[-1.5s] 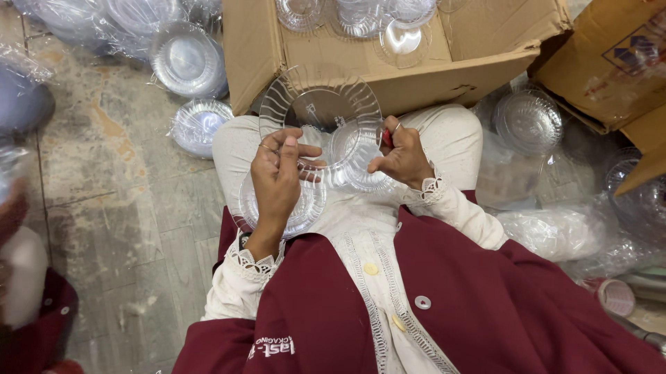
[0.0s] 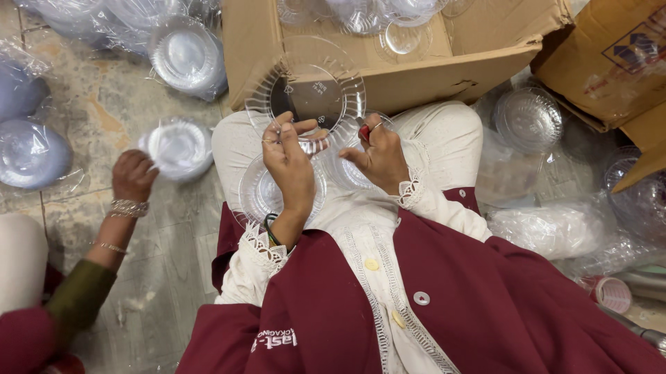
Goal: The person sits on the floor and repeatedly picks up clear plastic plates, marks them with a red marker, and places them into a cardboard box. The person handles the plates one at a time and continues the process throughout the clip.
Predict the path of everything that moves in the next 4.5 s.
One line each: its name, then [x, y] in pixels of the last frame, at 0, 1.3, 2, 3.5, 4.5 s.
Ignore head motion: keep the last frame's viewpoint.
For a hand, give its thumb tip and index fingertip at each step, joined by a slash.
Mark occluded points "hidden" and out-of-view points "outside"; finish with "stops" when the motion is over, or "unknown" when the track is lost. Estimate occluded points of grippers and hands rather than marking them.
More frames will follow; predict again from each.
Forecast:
red-handled cutter: [364, 132] [388, 101] [367, 137] [357, 136] [351, 140]
clear plastic plate: [306, 96] [303, 101] [302, 108] [299, 103] [292, 98]
left hand: [285, 126]/[289, 116] [276, 115]/[287, 106] [279, 123]/[290, 114] [283, 126]/[290, 113] [290, 128]/[295, 113]
right hand: [339, 156]/[368, 137] [373, 108]/[375, 101] [349, 152]/[367, 139] [336, 153]/[358, 132] [330, 147]/[346, 144]

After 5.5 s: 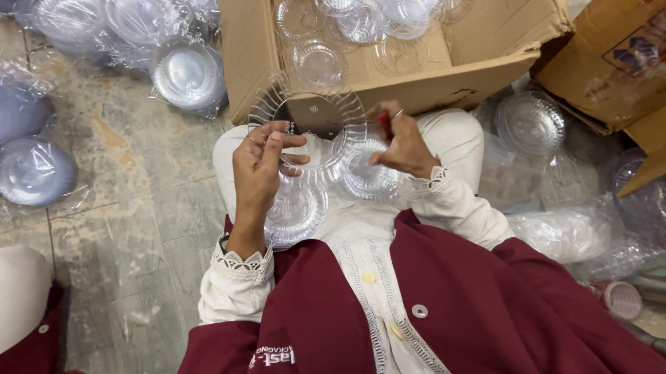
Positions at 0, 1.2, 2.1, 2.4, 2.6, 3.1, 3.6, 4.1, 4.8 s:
red-handled cutter: [384, 124] [359, 138] [365, 140] [436, 129] [462, 136] [415, 138] [325, 164] [457, 136] [511, 149]
clear plastic plate: [307, 123] [299, 101] [299, 101] [384, 123] [408, 107] [379, 157] stops
clear plastic plate: [288, 206] [288, 206] [288, 206] [288, 206] [288, 206] [288, 196] [295, 198] [408, 111] [496, 86]
left hand: [276, 132]/[285, 124] [275, 129]/[280, 116] [283, 127]/[288, 114] [275, 141]/[283, 132] [261, 172]/[241, 158] [252, 178]/[248, 178] [251, 179]/[243, 192] [301, 178]/[274, 154] [426, 128]/[418, 108]
right hand: [363, 161]/[374, 112] [341, 152]/[363, 140] [349, 144]/[356, 137] [418, 116]/[418, 117] [446, 122]/[441, 125] [401, 136]/[406, 132] [312, 175]/[316, 164] [440, 129]/[447, 122] [503, 134]/[501, 137]

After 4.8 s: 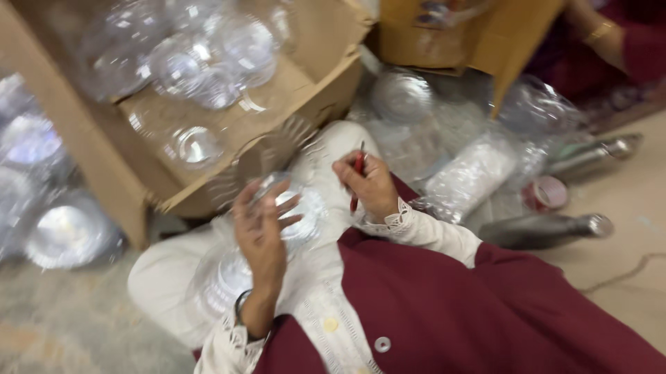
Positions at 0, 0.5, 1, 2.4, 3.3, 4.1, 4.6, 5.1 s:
red-handled cutter: [359, 168] outside outside outside [306, 197] [301, 214] [292, 213] [281, 220]
clear plastic plate: [265, 171] [272, 179] [273, 194] [284, 199] [229, 229] [219, 232] [211, 224] [205, 222]
left hand: [267, 203]/[256, 185] [266, 209]/[255, 194] [267, 222]/[258, 207] [274, 225]/[266, 212] [237, 249]/[239, 232] [228, 247]/[236, 234] [228, 238]/[231, 222] [226, 233]/[223, 218]
right hand: [345, 161]/[346, 163] outside outside outside [290, 204]/[293, 207] [295, 238]/[308, 214] [279, 239]/[296, 212] [268, 235]/[283, 219]

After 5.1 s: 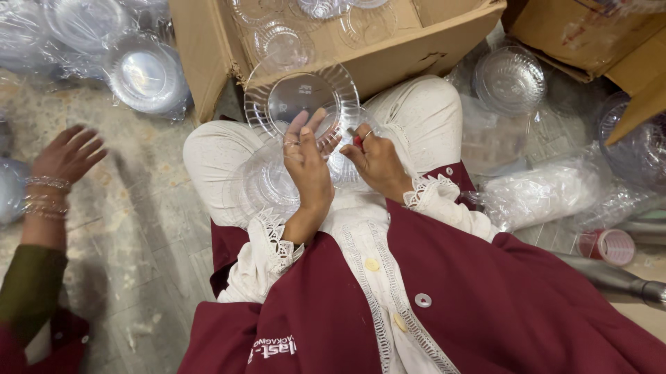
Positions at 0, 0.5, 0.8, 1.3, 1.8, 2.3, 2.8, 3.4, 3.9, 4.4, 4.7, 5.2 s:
red-handled cutter: [357, 140] [394, 110] [388, 117] [371, 127] [359, 127] [352, 130] [347, 126] [333, 133] [330, 139] [322, 145] [344, 123] [348, 113]
clear plastic plate: [302, 104] [325, 108] [306, 112] [304, 113] [291, 106] [284, 107] [278, 108] [270, 106] [270, 112] [269, 114] [279, 114] [265, 114]
left hand: [304, 129]/[304, 115] [292, 122]/[297, 104] [282, 122]/[290, 109] [281, 126]/[288, 116] [269, 128]/[274, 115] [265, 130]/[269, 116] [262, 133]/[266, 119] [262, 134]/[260, 119] [265, 140]/[262, 125] [268, 138]/[265, 124] [275, 137]/[282, 121] [229, 118]/[239, 109]
right hand: [341, 148]/[357, 142] [373, 106]/[374, 110] [364, 148]/[375, 102] [357, 157]/[372, 134] [339, 156]/[360, 127] [329, 158]/[350, 128] [323, 155]/[347, 126] [317, 149]/[338, 136] [310, 157]/[331, 140] [307, 152]/[325, 148] [323, 122]/[332, 121] [324, 148]/[340, 103]

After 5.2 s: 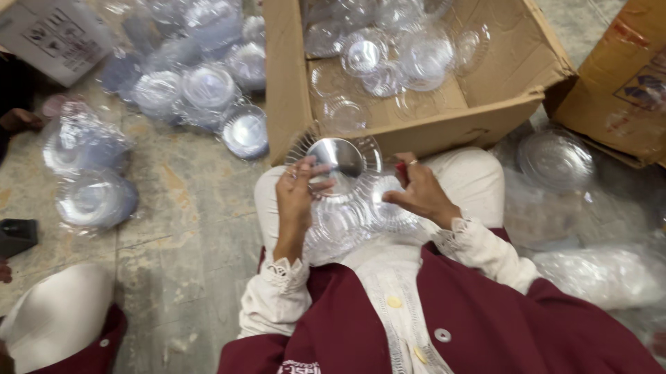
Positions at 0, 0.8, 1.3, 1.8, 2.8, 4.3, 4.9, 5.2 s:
red-handled cutter: [402, 170] [388, 182] [406, 174] [437, 179] [433, 153] [404, 178] [391, 181] [391, 180]
clear plastic plate: [334, 164] [336, 153] [340, 152] [377, 166] [364, 171] [349, 159] [343, 153] [341, 149]
left hand: [308, 164]/[315, 158] [310, 166]/[315, 157] [314, 166]/[321, 154] [323, 161]/[332, 163] [341, 165]/[351, 161] [321, 163]/[331, 156] [319, 166]/[326, 157] [319, 167]/[323, 157]
right hand: [378, 196]/[396, 162] [374, 194]/[390, 182] [386, 176]/[390, 172] [416, 174]/[418, 170] [415, 159]/[415, 149] [387, 197]/[406, 178] [372, 208]/[393, 184] [371, 195]/[392, 182]

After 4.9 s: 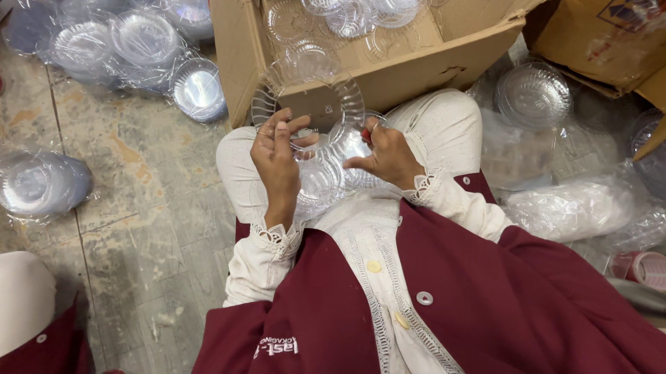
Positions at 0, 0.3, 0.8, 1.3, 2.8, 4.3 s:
red-handled cutter: [365, 134] [365, 132] [353, 139] [351, 138] [421, 131] [371, 145]
clear plastic plate: [308, 106] [305, 101] [301, 97] [298, 100] [361, 114] [370, 147]
clear plastic plate: [309, 182] [309, 182] [309, 182] [309, 182] [294, 181] [322, 155]
left hand: [281, 124]/[288, 112] [282, 125]/[286, 112] [289, 128]/[287, 113] [289, 132]/[285, 117] [257, 193]/[251, 181] [278, 140]/[290, 150]
right hand: [347, 166]/[368, 137] [345, 152]/[367, 135] [332, 154]/[355, 139] [339, 137]/[352, 137] [403, 119]/[402, 122] [353, 151]/[351, 148]

